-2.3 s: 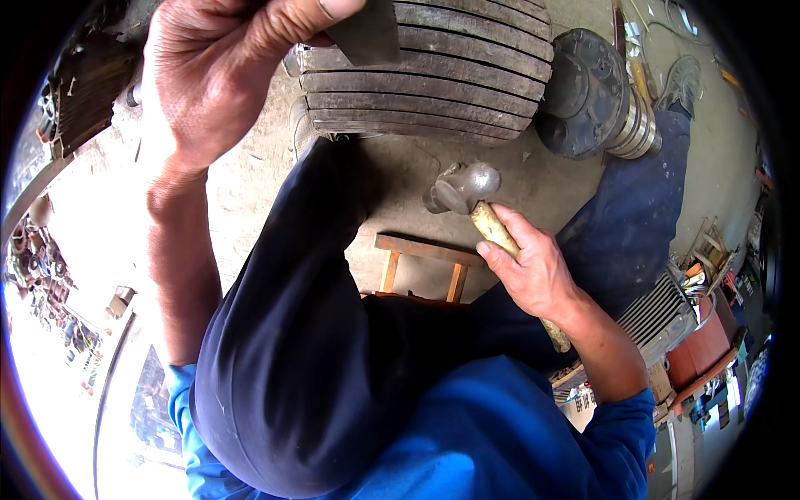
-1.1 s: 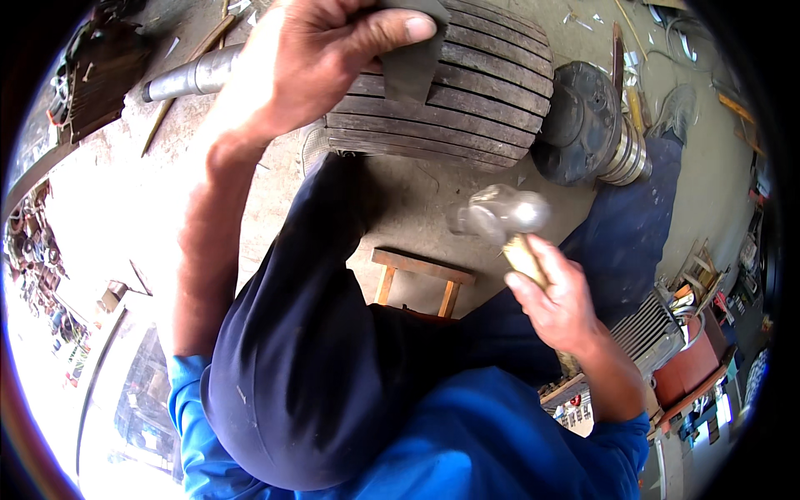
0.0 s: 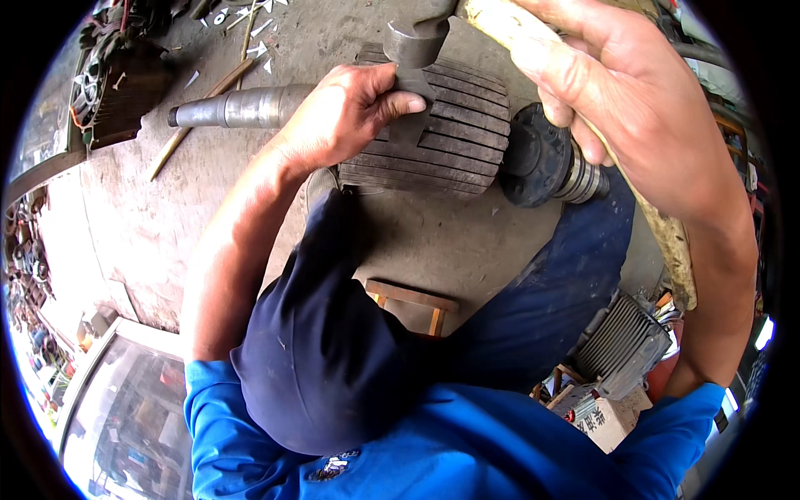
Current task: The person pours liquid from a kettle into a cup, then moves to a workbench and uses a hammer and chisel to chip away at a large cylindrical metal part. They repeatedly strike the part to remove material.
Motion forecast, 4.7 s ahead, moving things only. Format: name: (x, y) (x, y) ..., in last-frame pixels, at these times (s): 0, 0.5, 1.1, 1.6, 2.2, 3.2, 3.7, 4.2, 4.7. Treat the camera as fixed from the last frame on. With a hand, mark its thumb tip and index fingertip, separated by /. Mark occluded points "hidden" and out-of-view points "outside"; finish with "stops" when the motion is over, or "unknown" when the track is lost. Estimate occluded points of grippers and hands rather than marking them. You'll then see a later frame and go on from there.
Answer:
ball-peen hammer with wooden handle: (490, 15) (495, 33) (512, 55) (519, 106) (502, 148) (464, 223) (411, 244) (414, 266) (564, 232)
flat metal chisel blade: (411, 106) (416, 112) (413, 106) (419, 120) hidden hidden (401, 147) (394, 150) (413, 110)
left hand: (419, 109)/(397, 98) (429, 114)/(397, 109) (411, 129)/(395, 112) (413, 134)/(419, 113) (414, 143)/(418, 123) (395, 175)/(394, 152) (383, 170)/(396, 146) (374, 167)/(394, 146) (421, 131)/(411, 118)
right hand: (535, 51)/(502, 2) (542, 85)/(510, 27) (537, 138)/(526, 62) (538, 175)/(528, 84) (530, 212)/(519, 120) (489, 268)/(485, 189) (447, 292)/(447, 213) (440, 304)/(454, 235) (561, 254)/(562, 210)

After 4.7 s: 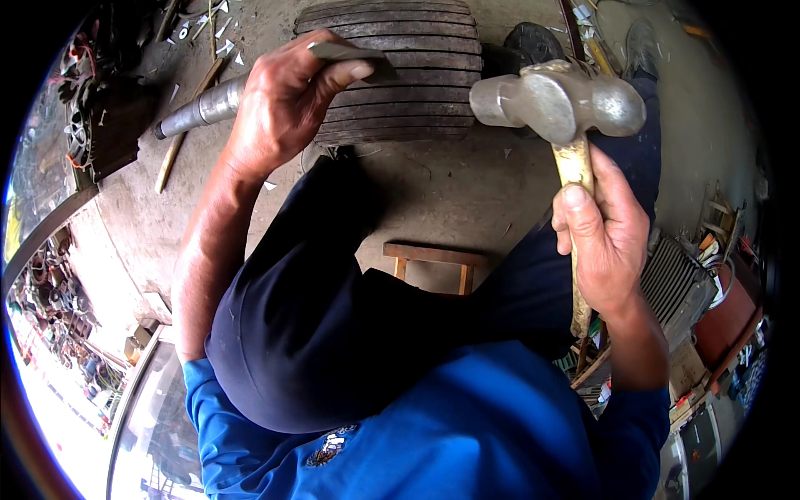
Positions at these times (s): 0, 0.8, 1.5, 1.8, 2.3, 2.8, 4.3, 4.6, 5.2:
ball-peen hammer with wooden handle: (571, 156) (632, 84) outside (472, 8) (459, 50) (459, 103) (613, 144) (642, 80) outside
flat metal chisel blade: (356, 56) (409, 42) (404, 60) (409, 70) hidden hidden (423, 48) (429, 45) (433, 52)
left hand: (369, 75)/(358, 66) (438, 49)/(434, 45) (406, 65)/(374, 62) (405, 85)/(387, 69) (402, 91)/(387, 76) (372, 100)/(382, 91) (418, 62)/(411, 48) (433, 57)/(391, 60) (439, 68)/(426, 56)
right hand: (570, 183)/(566, 132) (640, 113)/(614, 62) (542, 37)/outside (541, 79)/(504, 0) (516, 119)/(484, 28) (521, 159)/(494, 72) (617, 166)/(608, 120) (655, 105)/(631, 56) (610, 29)/outside

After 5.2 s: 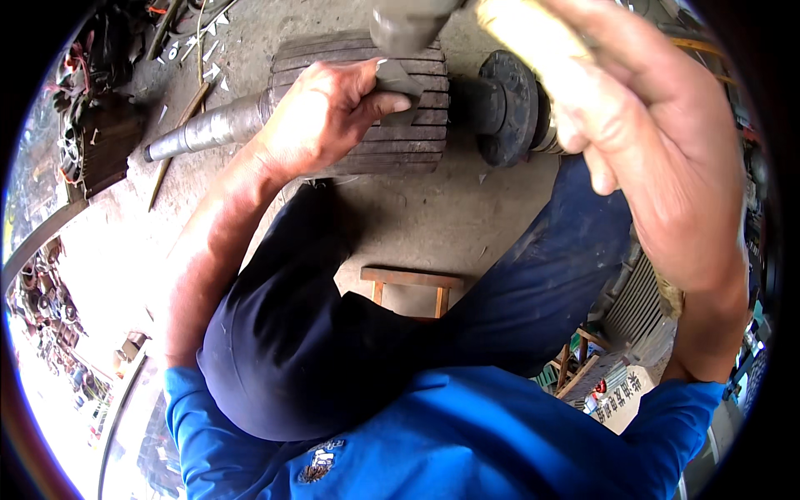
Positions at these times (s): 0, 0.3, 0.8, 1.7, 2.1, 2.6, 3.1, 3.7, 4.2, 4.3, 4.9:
ball-peen hammer with wooden handle: (506, 22) (500, 33) (488, 123) (446, 206) (477, 210) (599, 153) (644, 87) (565, 40) (573, 84) (543, 114) (526, 189)
flat metal chisel blade: (400, 90) (395, 92) (394, 105) (392, 127) (411, 106) (434, 81) (440, 79) (445, 86) (436, 101) (436, 107) (432, 144)
left hand: (405, 106)/(394, 93) (399, 115)/(375, 104) (381, 127)/(396, 112) (382, 170)/(381, 147) (374, 160)/(386, 132) (412, 93)/(416, 89) (437, 91)/(415, 89) (446, 108)/(425, 91) (431, 124)/(436, 99) (427, 131)/(432, 109) (414, 171)/(432, 118)
right hand: (559, 74)/(524, 12) (539, 103)/(513, 32) (518, 189)/(508, 84) (492, 255)/(475, 169) (493, 242)/(498, 152) (604, 182)/(594, 133) (666, 107)/(623, 52) (596, 103)/(565, 41) (593, 152)/(582, 68) (573, 181)/(557, 89) (552, 241)/(553, 151)

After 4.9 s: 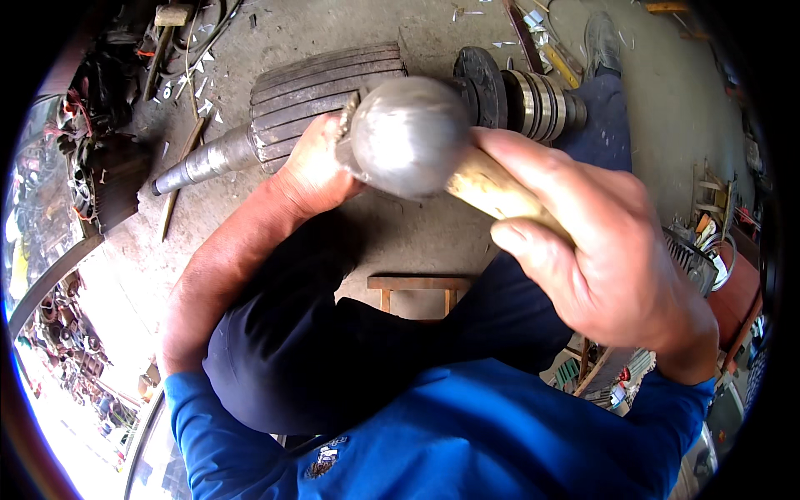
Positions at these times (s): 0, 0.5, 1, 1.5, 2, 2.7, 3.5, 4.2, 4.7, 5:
ball-peen hammer with wooden handle: (472, 177) (520, 208) (462, 226) (444, 226) (422, 226) (422, 226) (422, 226) (444, 226) (446, 228) (454, 246)
flat metal chisel blade: (405, 150) (407, 178) (426, 157) (354, 211) (456, 137) (417, 136) (321, 154) (287, 149) (282, 124) (306, 115)
left hand: (391, 178)/(404, 125) (392, 167)/(392, 161) (395, 162)/(397, 146) (339, 260)/(335, 255) (333, 235)/(330, 231) (346, 217)/(342, 213) (265, 189)/(260, 178) (309, 132)/(315, 115) (312, 131)/(309, 111) (333, 132)/(319, 110)
right hand: (506, 225)/(489, 135) (520, 242)/(512, 185) (461, 238)/(458, 238) (371, 223)/(356, 239) (476, 144)/(471, 132) (450, 139)/(429, 129) (343, 151)/(321, 145) (432, 241)/(450, 226) (443, 240)/(449, 234) (459, 269)/(451, 239)

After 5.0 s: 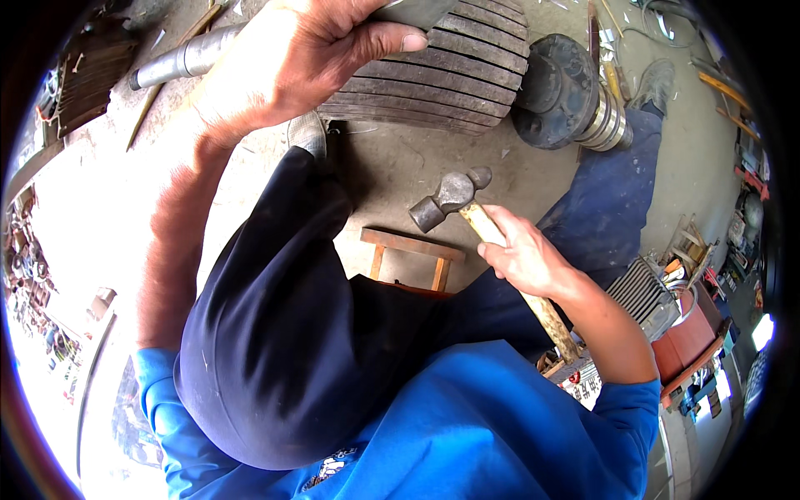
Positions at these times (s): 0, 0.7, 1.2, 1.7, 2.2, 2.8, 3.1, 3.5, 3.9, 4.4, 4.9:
ball-peen hammer with wooden handle: (476, 219) (485, 231) (529, 210) (667, 55) (643, 91) (594, 97) (570, 146) (570, 210) (508, 205) (532, 198) (515, 211)
flat metal chisel blade: (415, 15) (397, 19) (412, 18) (418, 14) (387, 31) (383, 53) (380, 65) (380, 79) (373, 96) (257, 91) (325, 10)
left hand: (443, 50)/(436, 16) (442, 31)/(440, 14) (464, 36)/(430, 18) (423, 46)/(394, 25) (412, 58)/(381, 38) (402, 71)/(391, 46) (393, 82)/(382, 59) (380, 88)/(386, 64) (364, 96)/(386, 68) (254, 90)/(270, 68) (367, 44)/(388, 21)
right hand: (482, 246)/(475, 211) (491, 269)/(485, 228) (530, 260)/(534, 197) (637, 151)/(660, 32) (617, 169)/(652, 37) (599, 181)/(642, 64) (568, 206)/(613, 125) (552, 227)/(592, 190) (517, 223)/(551, 173) (515, 233)/(540, 183) (502, 243)/(522, 193)

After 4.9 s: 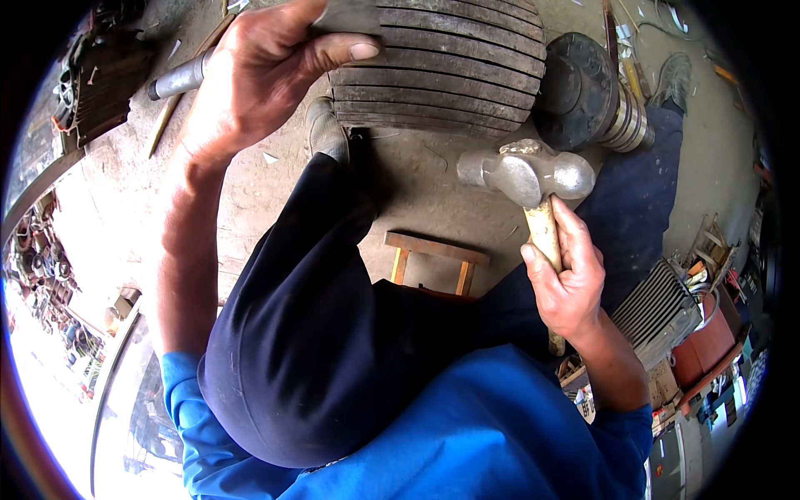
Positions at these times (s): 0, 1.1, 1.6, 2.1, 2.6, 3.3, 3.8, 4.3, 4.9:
ball-peen hammer with wooden handle: (540, 219) (533, 110) (560, 146) (524, 179) (498, 203) (521, 238) (440, 196) stops
flat metal chisel blade: (350, 22) (378, 58) (388, 72) (374, 91) (372, 110) (440, 105) (479, 99) (482, 85) (437, 88)
left hand: (392, 57)/(411, 34) (387, 80)/(377, 60) (393, 88)/(385, 68) (374, 102)/(384, 78) (360, 106)/(383, 77) (391, 109)/(397, 66) (350, 148)/(348, 142) (351, 142)/(349, 135) (336, 127)/(321, 110)
right hand: (526, 250)/(546, 201) (534, 165)/(556, 60) (556, 200)/(596, 113) (533, 224)/(551, 163) (511, 233)/(525, 188) (505, 264)/(516, 229) (467, 217)/(451, 193) (478, 105)/(462, 88) (414, 112)/(405, 100)

